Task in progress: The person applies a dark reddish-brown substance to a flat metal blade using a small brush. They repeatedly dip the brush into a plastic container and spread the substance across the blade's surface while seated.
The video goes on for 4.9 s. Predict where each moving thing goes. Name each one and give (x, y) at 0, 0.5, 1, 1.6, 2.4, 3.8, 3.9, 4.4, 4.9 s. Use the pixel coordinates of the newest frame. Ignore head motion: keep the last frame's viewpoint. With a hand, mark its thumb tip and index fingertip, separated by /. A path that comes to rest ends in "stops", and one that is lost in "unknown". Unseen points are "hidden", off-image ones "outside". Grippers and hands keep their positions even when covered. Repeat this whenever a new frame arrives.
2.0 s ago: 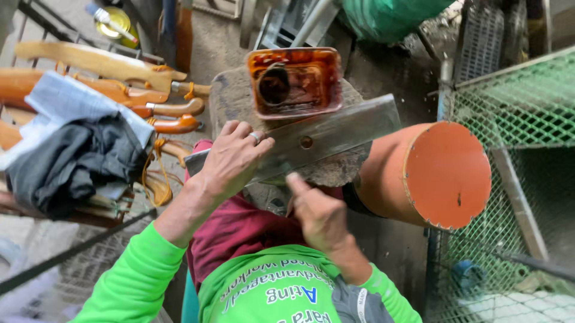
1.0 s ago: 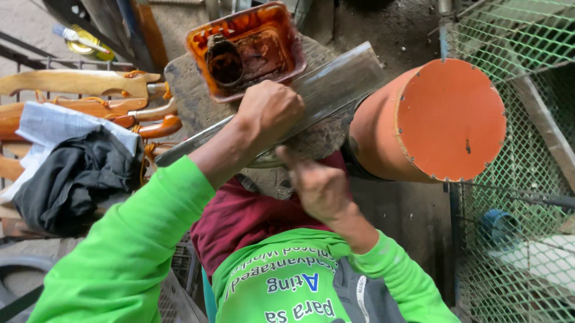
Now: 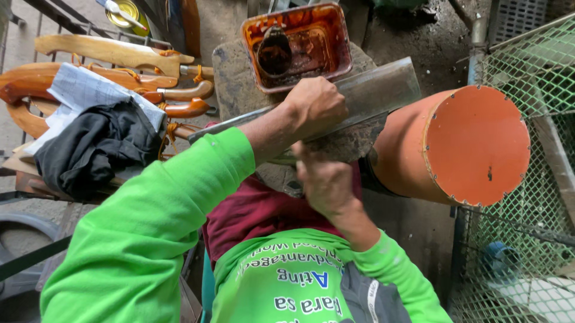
flat steel blade with center hole: (346, 100) (309, 116) (292, 113) (292, 113) (292, 113) (292, 113) (301, 124) (316, 125) (311, 121)
small brush with yellow-green handle: (296, 151) (291, 148) (250, 150) (292, 123) (195, 137) (338, 131) (365, 116) (392, 108) (410, 82)
left hand: (329, 117)/(318, 115) (282, 128)/(275, 118) (269, 195)/(265, 186) (264, 183)/(256, 166) (252, 182)/(242, 162) (296, 181)/(291, 164) (321, 168)/(319, 149) (346, 158)/(341, 130) (351, 157)/(346, 129)
right hand: (299, 167)/(291, 145) (305, 168)/(295, 144) (273, 171)/(256, 146) (301, 145)/(286, 119) (230, 158)/(199, 133) (349, 156)/(340, 128) (374, 142)/(370, 116) (401, 131)/(401, 99) (403, 117)/(405, 90)

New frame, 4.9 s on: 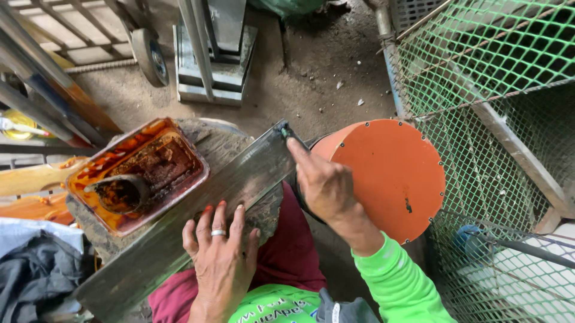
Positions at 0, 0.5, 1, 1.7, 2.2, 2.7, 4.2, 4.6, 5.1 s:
small brush with yellow-green handle: (289, 140) (266, 168) (280, 175) (265, 193) (301, 173) (301, 177) (221, 197) (258, 168) (286, 152)
left hand: (255, 233)/(239, 206) (255, 231)/(239, 203) (252, 234)/(236, 206) (244, 201)/(238, 176) (242, 199)/(236, 176) (241, 201)/(235, 177) (221, 240)/(211, 217) stops
right hand: (295, 177)/(286, 150) (290, 185)/(278, 158) (299, 195)/(285, 171) (293, 208)/(276, 183) (308, 210)/(298, 185) (320, 193)/(312, 168) (249, 209)/(231, 185) (277, 186)/(263, 158) (297, 176)/(289, 151)

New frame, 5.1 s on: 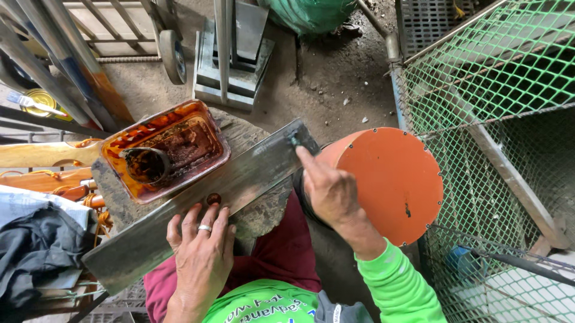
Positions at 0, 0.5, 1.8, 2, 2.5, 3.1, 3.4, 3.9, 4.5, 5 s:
flat steel blade with center hole: (210, 200) (203, 203) (153, 194) (153, 191) (153, 192) (154, 198) (159, 197) (160, 193) (160, 193) (203, 183)
small brush with yellow-green handle: (299, 149) (274, 176) (170, 188) (118, 209) (86, 240) (151, 216) (142, 253) (148, 265) (135, 271) (236, 199)
left hand: (230, 229)/(223, 207) (231, 236)/(224, 215) (121, 266)/(102, 256) (118, 268)/(100, 258) (113, 273)/(94, 264) (112, 278)/(92, 270) (116, 278)/(97, 269) (112, 282)/(94, 274) (102, 289)/(87, 280) (131, 264)/(121, 247)
right hand: (308, 173)/(302, 148) (283, 201)/(273, 171) (196, 208)/(165, 189) (150, 232)/(111, 215) (125, 254)/(80, 241) (182, 230)/(148, 215) (178, 262)/(144, 248) (188, 273)/(155, 261) (173, 284)/(133, 272) (246, 213)/(226, 191)

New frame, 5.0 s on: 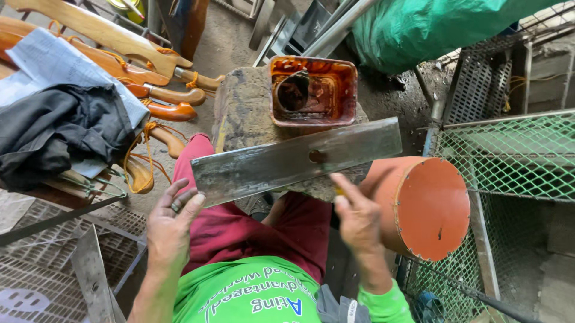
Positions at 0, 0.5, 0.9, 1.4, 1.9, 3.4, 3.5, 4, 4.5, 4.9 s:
flat steel blade with center hole: (305, 158) (307, 162) (313, 163) (315, 165) (321, 181) outside outside outside outside outside
small brush with yellow-green handle: (335, 184) (314, 199) (360, 217) (347, 230) (329, 236) (128, 300) (121, 308) (130, 305) (127, 307) (122, 311)
left hand: (200, 199)/(187, 179) (208, 196)/(206, 179) (221, 197)/(223, 182) (222, 202)/(225, 187) (207, 244)/(209, 218) outside outside outside outside outside
right hand: (336, 198)/(331, 174) (329, 209)/(326, 185) (361, 229)/(361, 209) (353, 242)/(347, 221) (339, 249)/(327, 227) (140, 305)/(126, 292) (132, 311)/(119, 296) (136, 309)/(129, 293) (132, 313)/(127, 298) (128, 314)/(121, 300)

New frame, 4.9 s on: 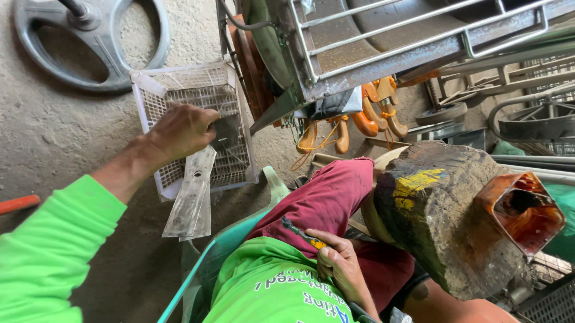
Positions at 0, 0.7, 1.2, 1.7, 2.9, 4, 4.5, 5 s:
flat steel blade with center hole: (226, 132) (232, 165) (236, 170) stops
small brush with yellow-green handle: (312, 240) (313, 243) (317, 242) (322, 247) (318, 239) (421, 322) outside (537, 313)
flat steel blade with center hole: hidden hidden outside outside outside hidden (434, 252) (456, 256)
left hand: (213, 128)/(210, 130) (233, 204)/(234, 203) (154, 68)/(146, 58) outside outside (362, 161)/(361, 140) (390, 228)/(391, 202) (419, 213)/(421, 194)
right hand: (324, 248)/(309, 231) (326, 251)/(310, 234) (329, 256)/(314, 236) (334, 260)/(318, 239) (331, 249)/(314, 229) outside/(417, 315) outside outside/(543, 315)

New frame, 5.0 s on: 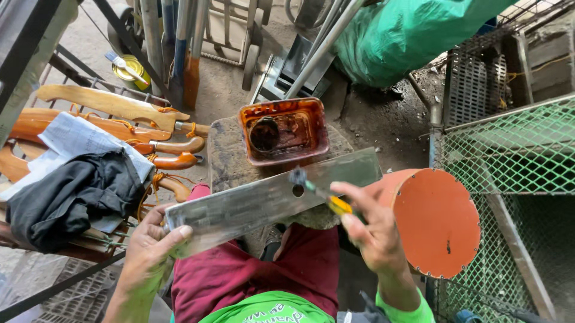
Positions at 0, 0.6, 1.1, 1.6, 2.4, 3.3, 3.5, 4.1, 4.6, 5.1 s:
small brush with yellow-green handle: (331, 200) (283, 131) (281, 123) (307, 133) (330, 204) (334, 208) (372, 201) (385, 196) (352, 187) (339, 190)
flat steel blade with center hole: (286, 193) (286, 179) (283, 177) (279, 182) (274, 191) (271, 185) (271, 188) (274, 190) (276, 190) (284, 185)
left hand: (187, 230)/(183, 207) (183, 206)/(178, 190) (183, 209)/(180, 193) (176, 213)/(175, 198) (153, 221)/(171, 214) (199, 224)/(205, 220) (196, 225)/(204, 221) (199, 221)/(205, 218) (200, 218)/(205, 216) (294, 217)/(298, 199)
right hand: (348, 218)/(338, 193) (287, 139)/(284, 128) (280, 126)/(277, 116) (311, 141)/(305, 127) (340, 210)/(334, 198) (349, 215)/(343, 204) (378, 203)/(371, 193) (386, 200)/(381, 190) (359, 193)/(354, 181) (351, 195)/(349, 184)

